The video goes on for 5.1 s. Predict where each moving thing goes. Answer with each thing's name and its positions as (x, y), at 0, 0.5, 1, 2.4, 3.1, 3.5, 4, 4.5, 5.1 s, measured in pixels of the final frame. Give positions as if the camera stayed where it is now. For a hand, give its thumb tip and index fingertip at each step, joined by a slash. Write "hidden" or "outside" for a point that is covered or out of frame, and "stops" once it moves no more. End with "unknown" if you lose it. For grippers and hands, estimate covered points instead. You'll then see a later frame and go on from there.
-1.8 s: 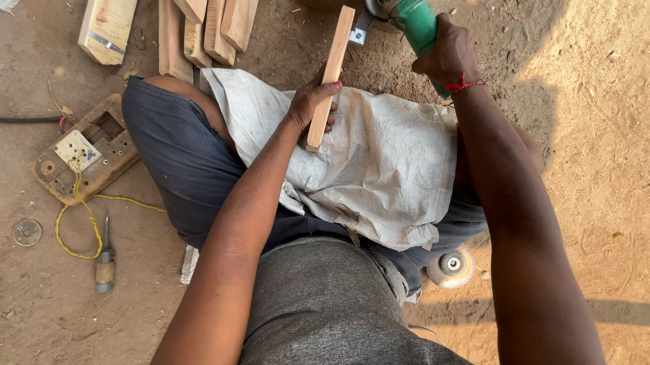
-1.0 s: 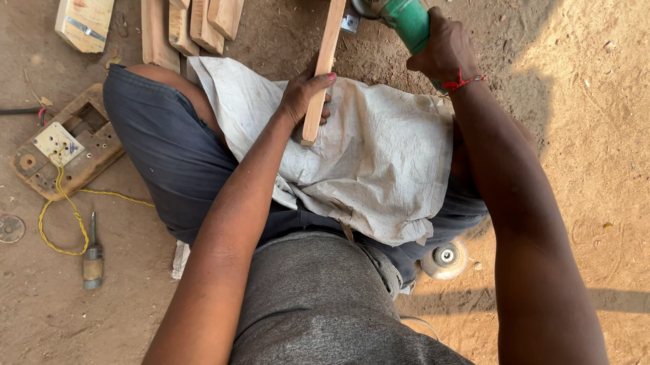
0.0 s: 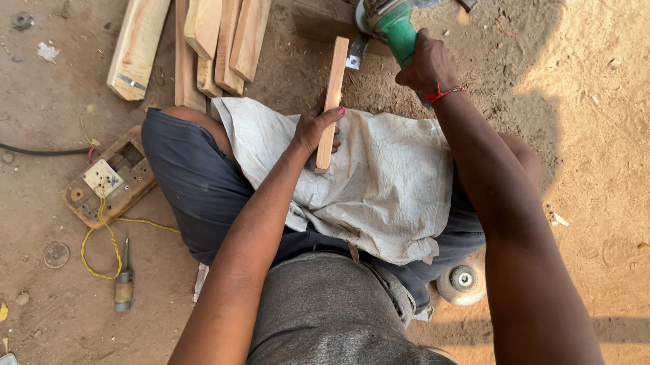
green angle grinder: (400, 36) (411, 35) (399, 48) (416, 53) (401, 57) (420, 42) (427, 35) (414, 43) (400, 48)
wooden board with curved metal blade: (332, 101) (329, 104) (329, 103) (333, 138) (332, 154) (333, 151) (328, 129) (329, 121) (319, 116)
left hand: (342, 109)/(340, 105) (338, 109)/(337, 102) (337, 108)/(336, 106) (345, 145)/(325, 128) (341, 156)/(322, 139) (343, 150)/(324, 130) (342, 139)/(334, 114) (338, 128)/(334, 119) (326, 131)/(322, 105)
right hand: (404, 78)/(420, 46) (412, 78)/(426, 47) (409, 90)/(421, 60) (422, 98)/(440, 66) (410, 101)/(425, 75) (425, 86)/(445, 54) (421, 84)/(440, 53) (416, 86)/(435, 52) (409, 89)/(421, 58)

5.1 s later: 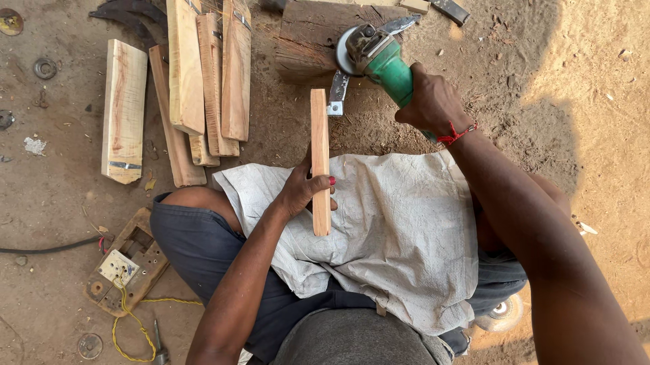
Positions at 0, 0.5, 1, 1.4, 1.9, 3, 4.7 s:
green angle grinder: (390, 71) (391, 79) (379, 77) (390, 71) (402, 71) (394, 74) (427, 47)
left hand: (330, 182)/(320, 144) (321, 180)/(317, 146) (338, 185)/(315, 137) (343, 186)/(323, 141) (344, 184)/(325, 139) (344, 183)/(319, 137) (493, 259)/(482, 273)
right hand: (407, 112)/(414, 78) (407, 124)/(413, 89) (403, 122)/(407, 89) (413, 120)/(418, 87) (426, 106)/(432, 74) (421, 115)/(422, 84) (423, 93)/(441, 57)

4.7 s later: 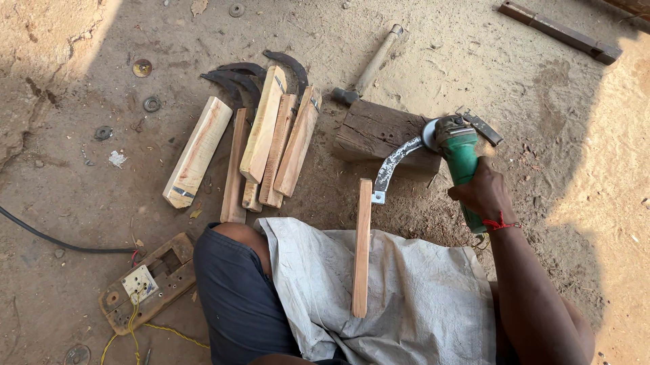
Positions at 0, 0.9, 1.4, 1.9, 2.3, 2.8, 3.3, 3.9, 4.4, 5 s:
green angle grinder: (462, 159) (438, 172) (433, 169) (435, 171) (427, 170) (434, 170) (424, 168) (435, 176) (472, 163) (435, 150)
left hand: (514, 363)/outside (462, 180)/(461, 193) (440, 236)/(422, 208) (370, 232)/(402, 229) (388, 247)/(400, 227) (406, 223)/(403, 234) (448, 178)/(450, 181) (458, 186)/(462, 186) (492, 170)/(482, 180) (458, 154)/(459, 169)
right hand: (454, 195)/(474, 170) (442, 212)/(457, 183) (434, 213)/(447, 166) (435, 208)/(446, 167) (432, 210)/(444, 163) (434, 210)/(450, 163) (426, 201)/(437, 168) (430, 198)/(445, 169) (441, 180)/(456, 168) (426, 186)/(442, 169)

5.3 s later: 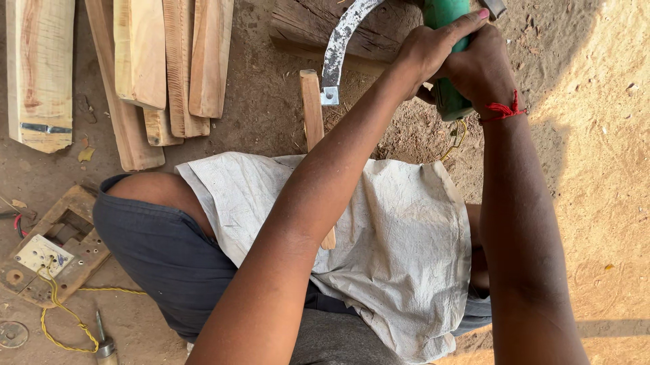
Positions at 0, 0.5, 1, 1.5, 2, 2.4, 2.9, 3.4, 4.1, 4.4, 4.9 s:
green angle grinder: (447, 15) (406, 48) (396, 56) (392, 48) (378, 37) (373, 38) (381, 35) (404, 20) (402, 19) (416, 34) (514, 32)
left hand: (483, 20)/(458, 44) (444, 59)/(440, 57) (437, 61)/(435, 56) (431, 53)/(428, 50) (416, 43)/(411, 42) (412, 27)/(416, 29) (424, 26)/(424, 30) outside/(424, 12) (442, 27)/(439, 32) (456, 50)/(447, 47) (384, 113)/(354, 80)
right hand: (426, 60)/(443, 38) (403, 104)/(416, 62) (405, 100)/(413, 64) (396, 96)/(410, 63) (396, 89)/(404, 66) (398, 88)/(413, 59) (397, 89)/(414, 57) (388, 63)/(412, 28) (402, 82)/(420, 54) (410, 95)/(430, 48) (461, 83)/(485, 48)

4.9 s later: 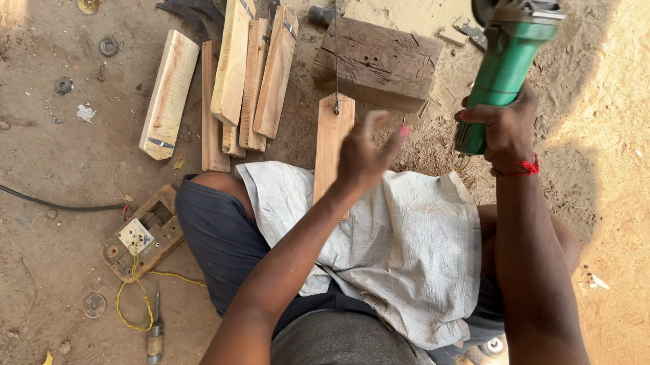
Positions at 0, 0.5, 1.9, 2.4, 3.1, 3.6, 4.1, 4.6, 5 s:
green angle grinder: (505, 67) (544, 60) (476, 102) (473, 92) (467, 95) (476, 94) (472, 99) (474, 97) (462, 95)
wooden board with curved metal blade: (332, 157) (337, 157) (366, 204) (366, 206) (368, 205) (369, 206) (372, 207) (372, 204) (370, 193)
left hand: (400, 132)/(378, 112) (344, 155)/(332, 149) (377, 207)/(350, 177) (376, 205)/(354, 180) (380, 206)/(356, 179) (380, 203)/(358, 179) (381, 199)/(362, 180) (380, 196)/(363, 178) (380, 184)/(374, 173)
right hand: (467, 109)/(484, 82) (495, 97)/(519, 74) (461, 141)/(485, 111) (452, 138)/(475, 112) (455, 137)/(477, 111) (459, 137)/(483, 111) (458, 137)/(481, 112) (459, 137)/(483, 112) (447, 137)/(469, 111)

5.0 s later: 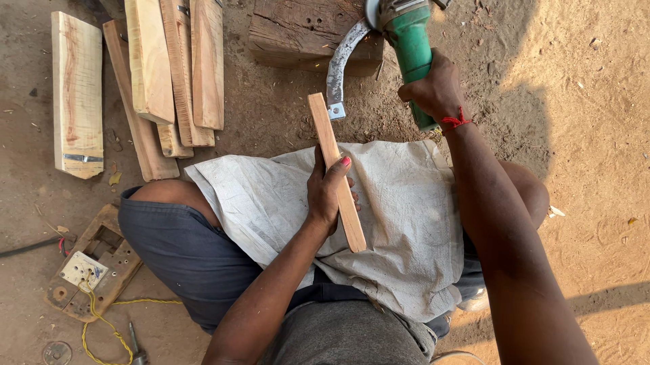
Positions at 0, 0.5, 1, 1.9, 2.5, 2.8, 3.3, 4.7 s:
green angle grinder: (412, 48) (394, 62) (386, 71) (376, 86) (374, 82) (375, 87) (385, 76) (380, 71)
wooden board with curved metal blade: (337, 172) (304, 135) (297, 131) (307, 135) (309, 135) (308, 136) (306, 136) (297, 139)
left hand: (346, 160)/(337, 146) (314, 129)/(313, 127) (308, 126)/(308, 125) (322, 139)/(294, 108) (323, 142)/(291, 111) (323, 141)/(292, 109) (320, 140)/(299, 110) (304, 135)/(306, 132)
right hand: (404, 96)/(422, 65) (397, 107)/(405, 68) (395, 117)/(400, 78) (399, 119)/(398, 78) (395, 117)/(397, 78) (395, 119)/(398, 82) (402, 120)/(406, 85) (390, 124)/(396, 86)

